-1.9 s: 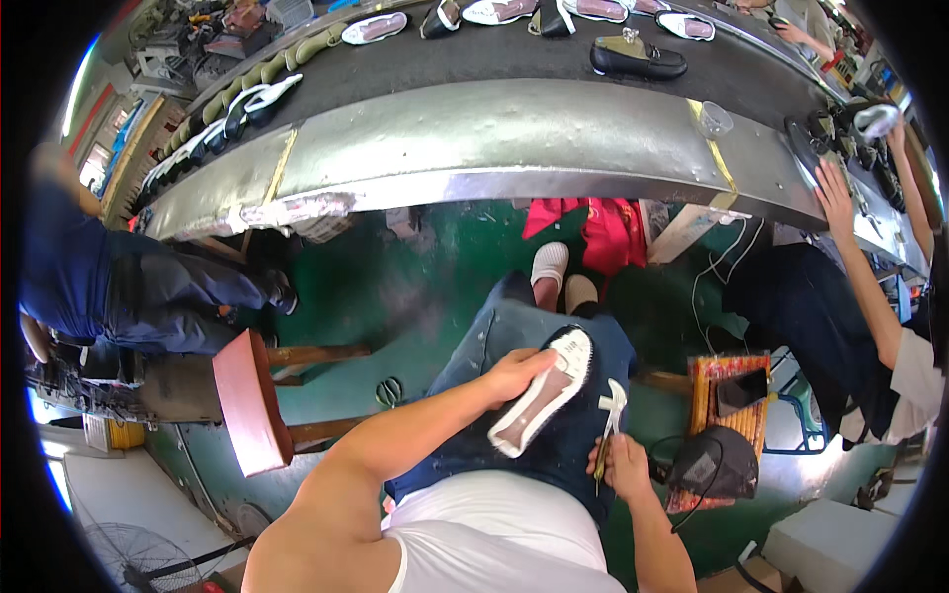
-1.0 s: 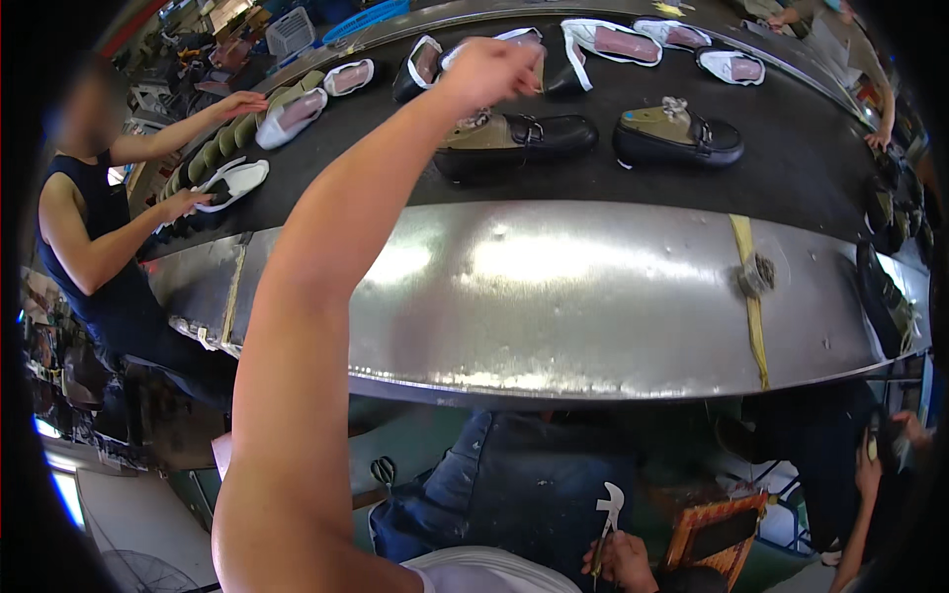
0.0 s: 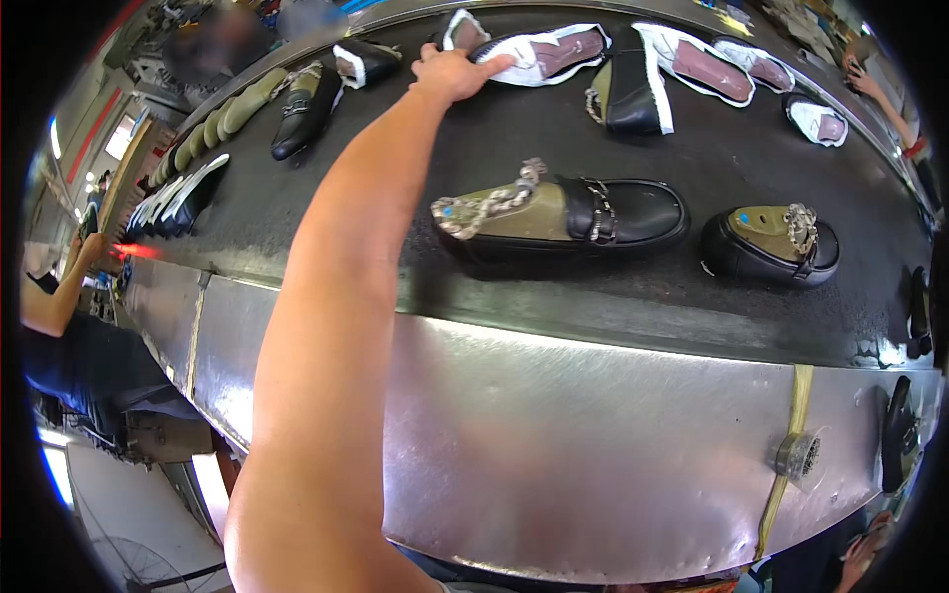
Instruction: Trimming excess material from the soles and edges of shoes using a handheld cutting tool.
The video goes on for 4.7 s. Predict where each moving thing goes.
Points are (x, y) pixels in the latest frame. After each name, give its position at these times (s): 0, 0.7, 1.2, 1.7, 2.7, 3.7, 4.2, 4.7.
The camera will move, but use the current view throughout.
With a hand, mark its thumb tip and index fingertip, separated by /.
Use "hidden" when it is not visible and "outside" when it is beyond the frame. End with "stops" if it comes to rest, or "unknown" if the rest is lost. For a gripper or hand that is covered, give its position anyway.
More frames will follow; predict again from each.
metal lasting pliers: (588, 587) (562, 584) outside outside outside outside outside outside
black loafer on a last: (543, 55) (251, 345) (301, 345) outside outside outside outside outside
black loafer on a last: (460, 36) (227, 276) (234, 331) stops
left hand: (513, 68)/(462, 49) (226, 370)/(224, 340) (329, 298)/(309, 232) outside/(340, 566) outside outside/(488, 589) outside/(482, 589) outside/(477, 585)
right hand: (617, 583)/(601, 590) (572, 592)/outside outside outside outside outside outside outside

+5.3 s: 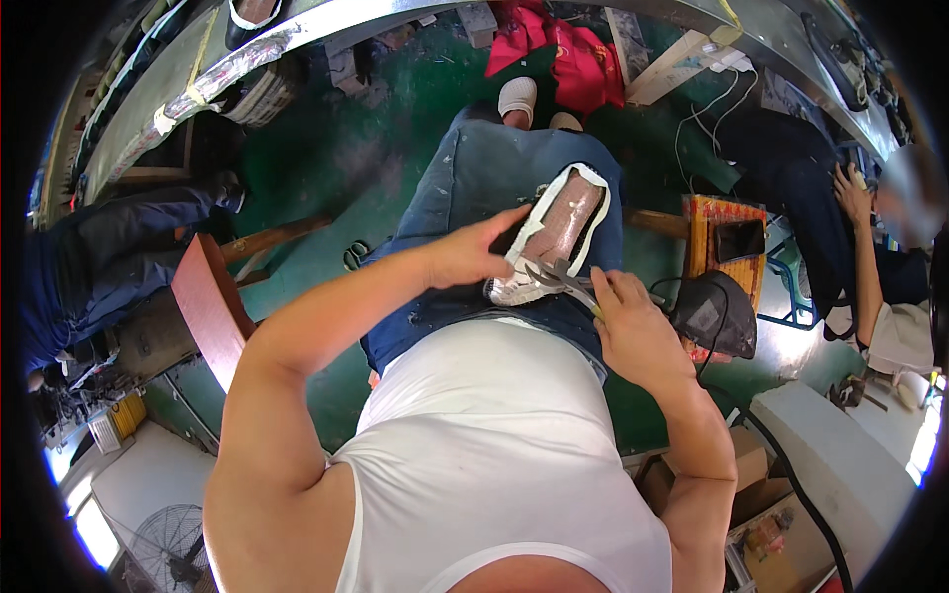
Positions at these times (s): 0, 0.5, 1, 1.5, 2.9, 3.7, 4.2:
metal lasting pliers: (568, 286) (516, 316) (556, 275) (562, 271) (615, 213) (619, 267) (616, 275)
black loafer on a last: (549, 236) (562, 235) (562, 233) (559, 235) (567, 229) (558, 229) (549, 235)
left hand: (511, 273)/(530, 210) (531, 295)/(527, 216) (534, 292)/(525, 215) (512, 209)/(531, 214) (552, 262)/(575, 221) (516, 286)/(520, 210) (561, 238)/(566, 185)
right hand: (599, 322)/(597, 277) (556, 347)/(535, 315) (579, 302)/(574, 277) (591, 308)/(594, 291) (615, 242)/(618, 238) (614, 287)/(610, 295) (612, 320)/(608, 311)

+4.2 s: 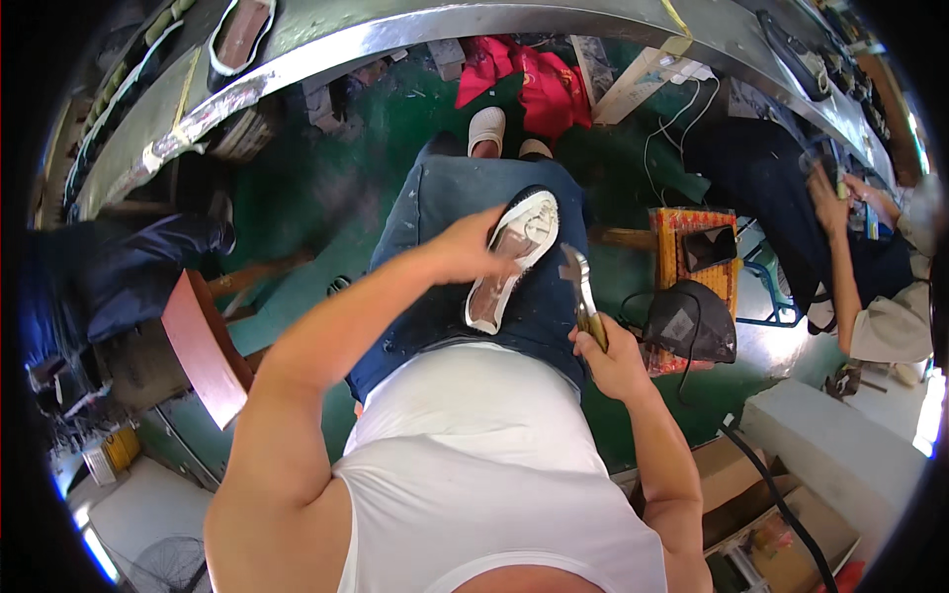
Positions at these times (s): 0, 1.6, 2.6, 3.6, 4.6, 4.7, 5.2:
metal lasting pliers: (583, 294) (570, 283) (536, 297) (558, 262) (574, 259) (580, 256) (568, 246)
black loafer on a last: (512, 259) (514, 253) (514, 258) (517, 257) outside stops
left hand: (522, 262)/(526, 210) (519, 228)/(519, 221) (532, 236)/(525, 228) (516, 274)/(496, 227) outside outside (250, 52)/(221, 59)
right hand: (581, 337)/(577, 330) (577, 307)/(565, 313) (558, 323)/(570, 319) (568, 288)/(568, 298) (587, 263)/(567, 289) (591, 262)/(569, 290) (581, 253)/(561, 276)

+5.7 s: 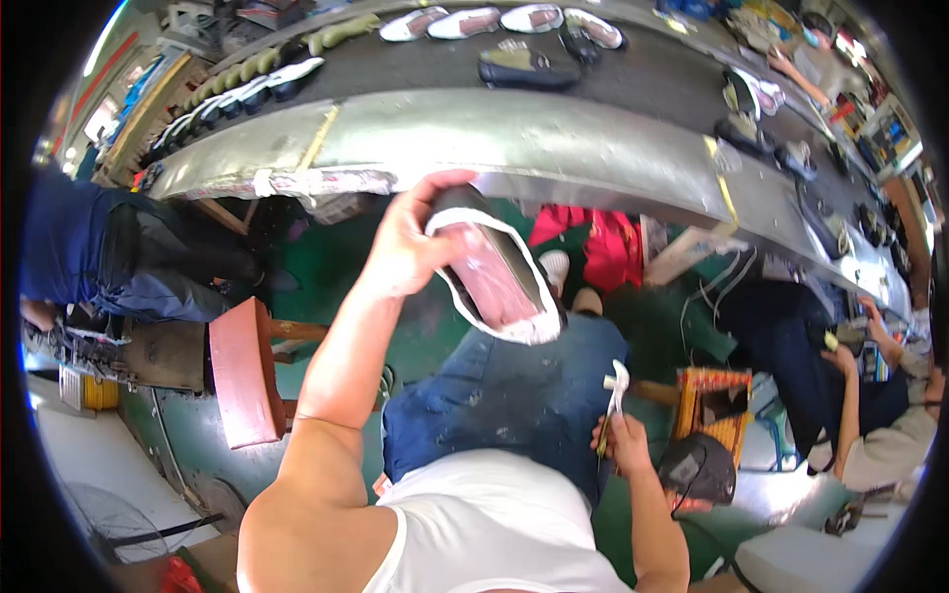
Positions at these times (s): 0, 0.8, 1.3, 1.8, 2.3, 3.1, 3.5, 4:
metal lasting pliers: (614, 403) (585, 381) (581, 381) (595, 465) (586, 480) (661, 367) (614, 404) (575, 433)
black loafer on a last: (494, 270) (552, 372) (554, 375) (557, 407) (560, 449) (590, 401) (556, 397) (566, 403)
left hand: (480, 240)/(471, 175) (557, 335)/(564, 305) (558, 343)/(573, 313) (548, 431)/(559, 357) (535, 479)/(579, 402) (569, 411)/(583, 365) (550, 371)/(545, 379) (528, 431)/(547, 377)
right hand: (615, 412)/(601, 420) (579, 404)/(572, 408) (583, 412)/(590, 397) (581, 484)/(589, 460) (553, 487)/(591, 455) (604, 406)/(633, 371) (587, 415)/(594, 411) (587, 462)/(594, 429)

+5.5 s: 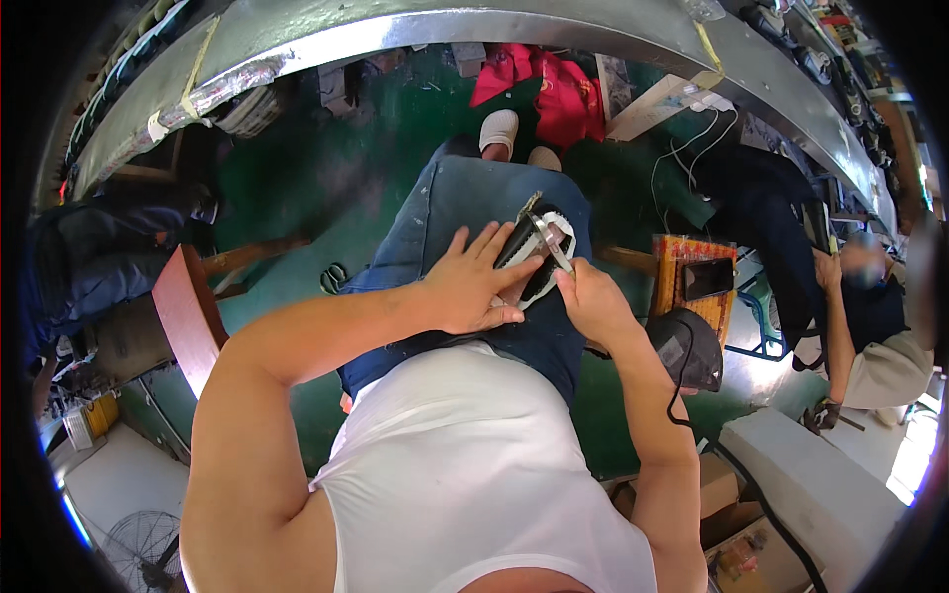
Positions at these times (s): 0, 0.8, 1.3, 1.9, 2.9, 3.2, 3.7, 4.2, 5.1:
metal lasting pliers: (552, 245) (595, 295) (553, 304) (566, 290) (586, 270) (565, 228) (544, 299) (578, 298) (582, 263)
black loafer on a last: (531, 261) (523, 255) (523, 262) (527, 270) (515, 263) (515, 267) (512, 267) (523, 267) (513, 261)
left hand: (511, 299)/(533, 248) (558, 254)/(551, 160) (505, 253)/(506, 235) (519, 263)/(505, 257) (536, 233)/(523, 225) (537, 242)/(519, 230) (536, 240)/(524, 228) (515, 284)/(497, 220) (526, 227)/(514, 228)
right hand: (561, 267)/(575, 272) (596, 309)/(578, 310) (553, 336)/(543, 331) (575, 317)/(570, 325) (588, 283)/(579, 296) (568, 253)/(577, 271) (559, 324)/(569, 317) (581, 333)/(587, 352) (590, 273)/(569, 289)

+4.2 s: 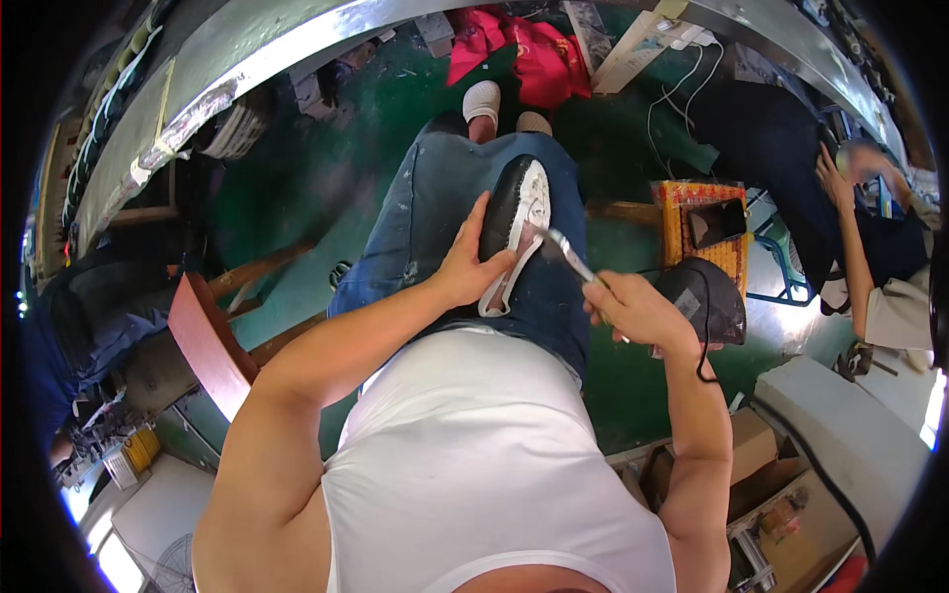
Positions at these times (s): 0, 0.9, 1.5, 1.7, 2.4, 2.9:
metal lasting pliers: (574, 262) (575, 225) (578, 211) (592, 202) hidden hidden
black loafer on a last: (513, 237) (502, 233) outside outside stops
left hand: (508, 256)/(481, 194) (511, 196)/(502, 199) outside outside outside outside
right hand: (581, 298)/(592, 319) (584, 235)/(566, 254) (590, 218)/(573, 241) (603, 205)/(582, 233) (627, 133)/(613, 158) (686, 52)/(665, 51)

